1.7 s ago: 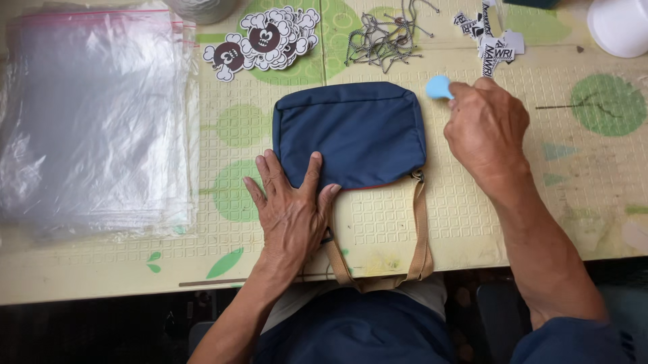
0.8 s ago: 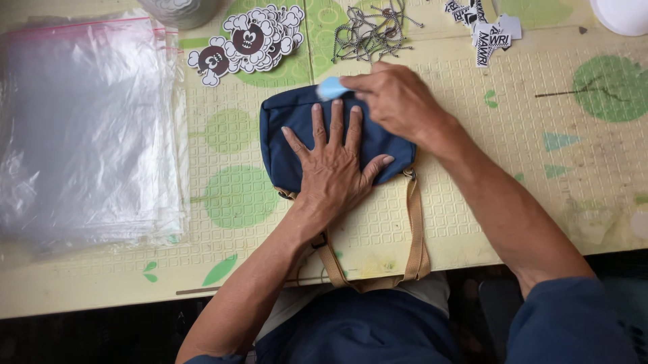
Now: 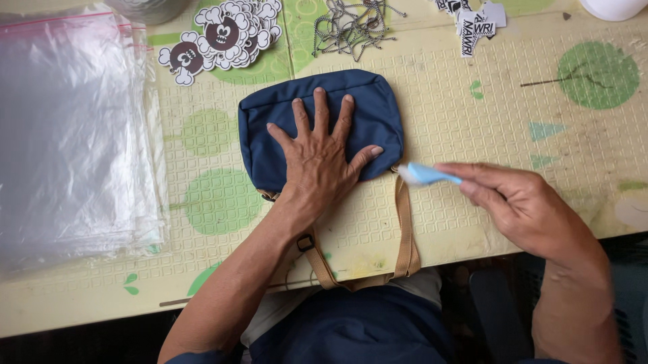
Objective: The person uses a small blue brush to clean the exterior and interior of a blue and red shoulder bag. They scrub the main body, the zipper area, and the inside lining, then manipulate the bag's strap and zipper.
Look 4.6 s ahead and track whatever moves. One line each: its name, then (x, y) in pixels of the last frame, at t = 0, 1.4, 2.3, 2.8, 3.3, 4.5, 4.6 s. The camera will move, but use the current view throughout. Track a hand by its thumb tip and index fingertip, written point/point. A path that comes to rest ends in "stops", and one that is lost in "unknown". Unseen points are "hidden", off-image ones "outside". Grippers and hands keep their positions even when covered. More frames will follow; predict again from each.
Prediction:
small light blue brush: (430, 176) (414, 171) (415, 164) (435, 167) (409, 172) (444, 201) (462, 177)
left hand: (380, 149)/(348, 96) (382, 161)/(403, 148) (395, 143)/(408, 145) (399, 178)/(405, 150) (385, 161)/(405, 152) (394, 164)/(399, 148) (395, 165)/(394, 145)
right hand: (462, 190)/(439, 167) (393, 207)/(433, 191) (428, 175)/(415, 157) (443, 181)/(443, 167) (416, 184)/(417, 174) (460, 209)/(446, 191) (480, 189)/(467, 168)

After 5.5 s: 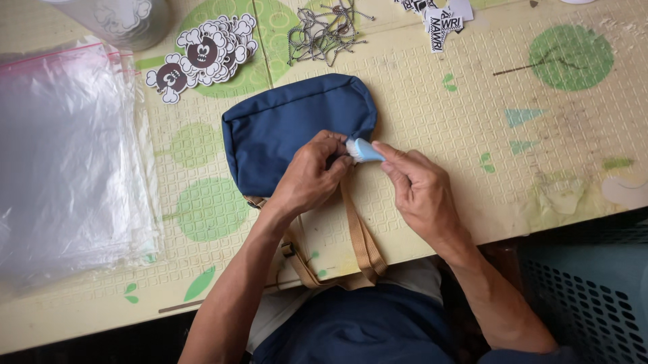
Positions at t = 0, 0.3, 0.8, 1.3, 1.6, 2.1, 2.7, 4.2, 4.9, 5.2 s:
small light blue brush: (371, 153) (374, 155) (383, 164) (374, 159) (382, 167) (365, 171) (362, 206) (248, 196) (225, 233) (235, 210)
left hand: (346, 164)/(349, 164) (347, 167)/(350, 162) (353, 166)/(351, 163) (352, 166)/(349, 164) (355, 164)/(351, 166) (346, 158)/(350, 165) (325, 167)/(335, 154) (265, 161)/(262, 164) (263, 164)/(262, 165) (259, 177)/(257, 167)
right hand: (386, 164)/(374, 145) (388, 163)/(374, 146) (401, 178)/(388, 156) (388, 172)/(378, 152) (396, 183)/(388, 161) (378, 186)/(368, 165) (375, 215)/(358, 192) (261, 205)/(248, 192) (234, 231)/(227, 226) (246, 216)/(244, 214)

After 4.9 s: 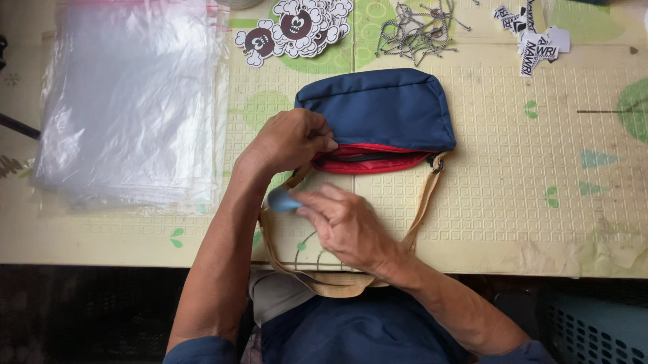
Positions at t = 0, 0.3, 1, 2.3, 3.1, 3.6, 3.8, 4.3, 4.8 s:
small light blue brush: (290, 201) (300, 182) (270, 204) (325, 149) (357, 113) (360, 113) (370, 120) (380, 127) (377, 144)
blue and red shoulder bag with tan strap: (376, 120) (374, 120) (373, 122) (372, 123) (383, 120) (386, 115) stops
left hand: (334, 145)/(329, 146) (330, 156)/(328, 146) (282, 199)/(251, 184) (256, 192)/(279, 188) (359, 136)/(348, 130) (362, 135)/(355, 126) (361, 136)/(356, 133) (362, 137)/(361, 140) (363, 139)/(362, 138)
right hand: (301, 201)/(291, 195) (310, 190)/(307, 188) (289, 208)/(279, 202) (329, 181)/(336, 151) (355, 138)/(350, 131) (378, 114)/(359, 112) (387, 123)/(369, 119) (393, 134)/(377, 123) (394, 154)/(376, 142)

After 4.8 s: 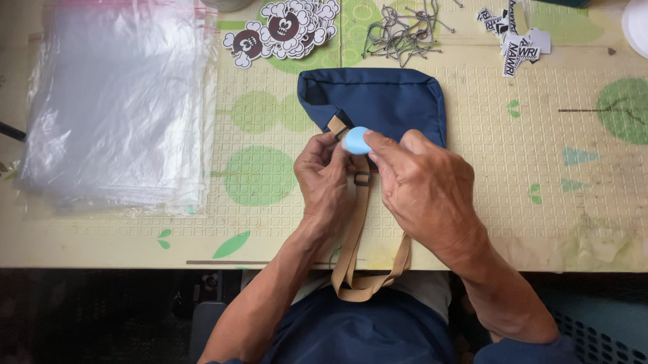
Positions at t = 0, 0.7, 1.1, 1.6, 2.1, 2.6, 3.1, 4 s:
small light blue brush: (362, 143) (367, 145) (381, 173) (394, 192) (399, 206) (403, 204) (395, 201) (386, 191)
left hand: (350, 139)/(349, 138) (355, 144)/(356, 133) (354, 146)/(356, 140) (352, 151)/(360, 153) (380, 198)/(371, 162) (362, 195)/(367, 172) (363, 193)/(370, 177) (368, 197)/(367, 169)
right hand: (378, 153)/(362, 141) (381, 157)/(366, 139) (389, 180)/(379, 172) (405, 194)/(395, 190) (409, 214)/(396, 200) (414, 220)/(408, 197) (407, 216)/(401, 193) (398, 205)/(391, 184)

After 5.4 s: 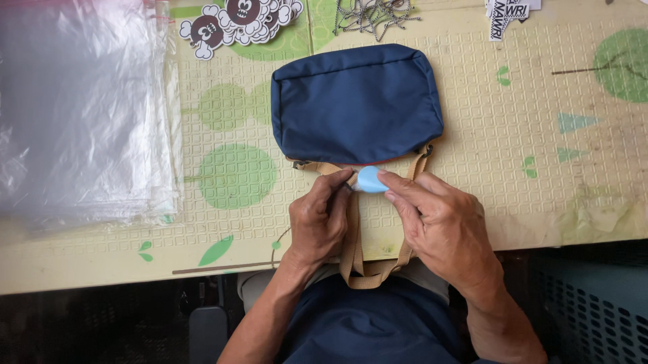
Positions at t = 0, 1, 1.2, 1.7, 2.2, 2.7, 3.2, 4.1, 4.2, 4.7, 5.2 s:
small light blue brush: (377, 181) (362, 181) (362, 204) (485, 130) (474, 123) (493, 117) (477, 104) (304, 57) (300, 71) (317, 110) (337, 133)
blue and red shoulder bag with tan strap: (356, 104) (356, 105) (355, 105) (358, 106) (357, 105) (417, 105) (365, 86) (350, 108) stops
left hand: (343, 188)/(347, 170) (339, 180)/(344, 166) (338, 180)/(344, 165) (309, 208)/(279, 204) (435, 142)/(416, 132) (467, 151)/(486, 138) (276, 116)/(258, 90) (278, 140)/(277, 124) (277, 137)/(275, 125) (273, 133)/(283, 125) (322, 159)/(283, 120)
right hand: (391, 194)/(380, 173) (374, 198)/(367, 173) (376, 217)/(364, 192) (471, 144)/(489, 126) (469, 133)/(483, 129) (496, 134)/(480, 154) (449, 106)/(454, 126) (309, 64)/(308, 55) (308, 79)/(305, 76) (325, 104)/(321, 109) (344, 119)/(334, 125)

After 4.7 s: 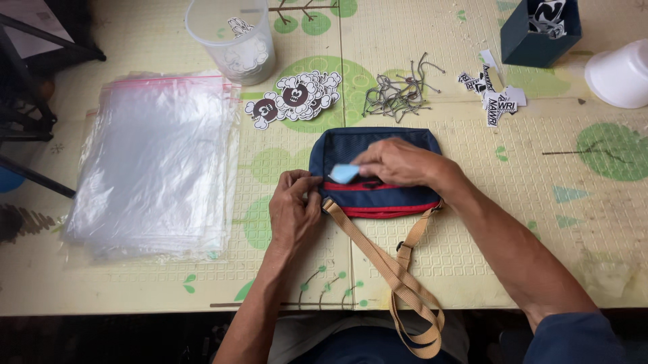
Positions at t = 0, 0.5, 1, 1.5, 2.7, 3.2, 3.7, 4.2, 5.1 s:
small light blue brush: (350, 172) (366, 191) (391, 136) (388, 148) (421, 195) (437, 214) (408, 195) (380, 181) (400, 185)
left hand: (313, 188)/(321, 182) (353, 211)/(323, 178) (370, 221)/(331, 165) (370, 219)/(333, 166) (370, 215)/(335, 167) (370, 215)/(334, 167) (369, 216)/(332, 167) (368, 217)/(331, 167) (368, 215)/(327, 166)
right hand: (358, 167)/(353, 171) (372, 180)/(363, 184) (404, 136)/(391, 133) (400, 151)/(386, 146) (439, 191)/(421, 192) (452, 205)/(433, 209) (423, 192)/(405, 187) (396, 183)/(377, 173) (414, 189)/(404, 185)

